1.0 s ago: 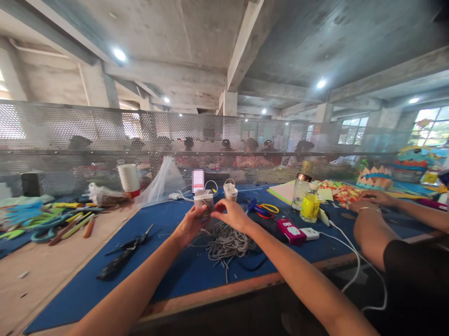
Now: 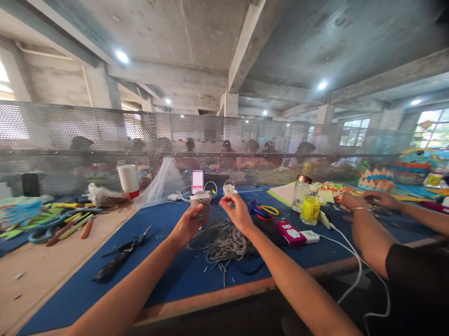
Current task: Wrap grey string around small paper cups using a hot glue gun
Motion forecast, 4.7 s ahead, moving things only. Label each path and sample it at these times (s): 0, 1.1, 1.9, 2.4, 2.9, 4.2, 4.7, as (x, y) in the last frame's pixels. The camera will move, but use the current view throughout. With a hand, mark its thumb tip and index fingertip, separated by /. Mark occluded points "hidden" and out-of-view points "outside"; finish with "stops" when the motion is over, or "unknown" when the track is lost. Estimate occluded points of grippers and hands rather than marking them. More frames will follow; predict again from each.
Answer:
left hand: (203, 206)/(205, 203) (210, 210)/(211, 206) (214, 211)/(215, 209) stops
right hand: (223, 203)/(223, 201) (215, 209)/(219, 210) (216, 205)/(218, 208) stops

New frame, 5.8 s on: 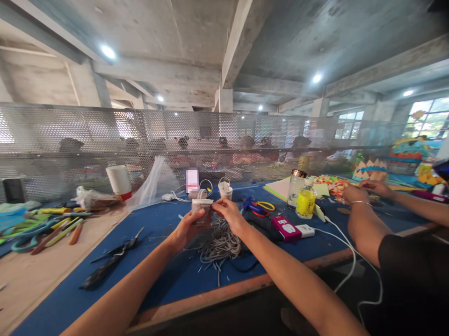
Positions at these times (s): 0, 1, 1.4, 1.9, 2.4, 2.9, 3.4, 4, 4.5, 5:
left hand: (204, 210)/(210, 208) (212, 215)/(205, 206) (210, 213)/(203, 206) (210, 213)/(206, 208) (210, 213)/(206, 208) (210, 213)/(206, 208) (210, 214)/(205, 208) (209, 212)/(205, 208) (207, 211)/(202, 208) (205, 209)/(200, 207)
right hand: (212, 205)/(215, 207) (211, 206)/(213, 208) (209, 208)/(212, 210) (211, 207)/(213, 209) (211, 207)/(213, 210) (212, 207)/(213, 209) (212, 207)/(214, 210) (212, 206)/(213, 208) (210, 207)/(211, 212) (207, 213)/(209, 216)

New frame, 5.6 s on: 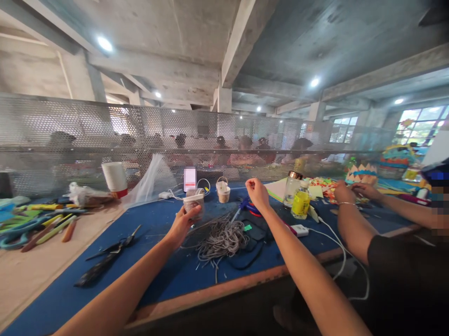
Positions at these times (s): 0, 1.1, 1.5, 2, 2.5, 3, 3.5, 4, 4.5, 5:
blue hot glue gun: (246, 203) (250, 189) (264, 176) (231, 193) (215, 201) (213, 202) (213, 203) (212, 210) stops
right hand: (247, 185)/(247, 185) (251, 195)/(255, 192) (261, 184)/(265, 179) (225, 198)/(225, 202) (209, 208)/(209, 207) (205, 210)/(199, 209) (206, 210)/(201, 208) (206, 218)/(210, 220) stops

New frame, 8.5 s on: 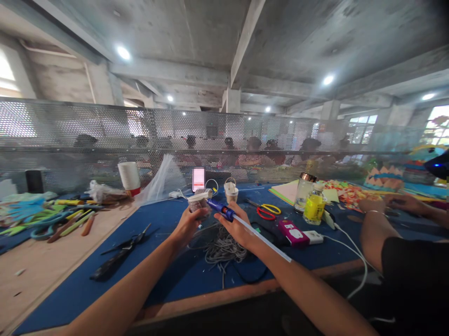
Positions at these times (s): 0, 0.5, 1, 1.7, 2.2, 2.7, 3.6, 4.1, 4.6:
blue hot glue gun: (222, 210) (222, 209) (222, 209) (223, 209) (223, 208) (223, 207) (222, 211) (248, 201) (262, 196)

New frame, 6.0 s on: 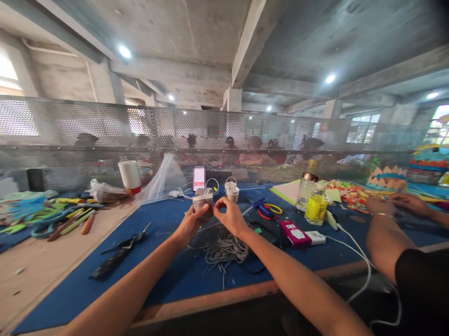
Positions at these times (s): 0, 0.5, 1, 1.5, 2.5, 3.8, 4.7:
right hand: (215, 209)/(215, 209) (219, 200)/(221, 203) stops

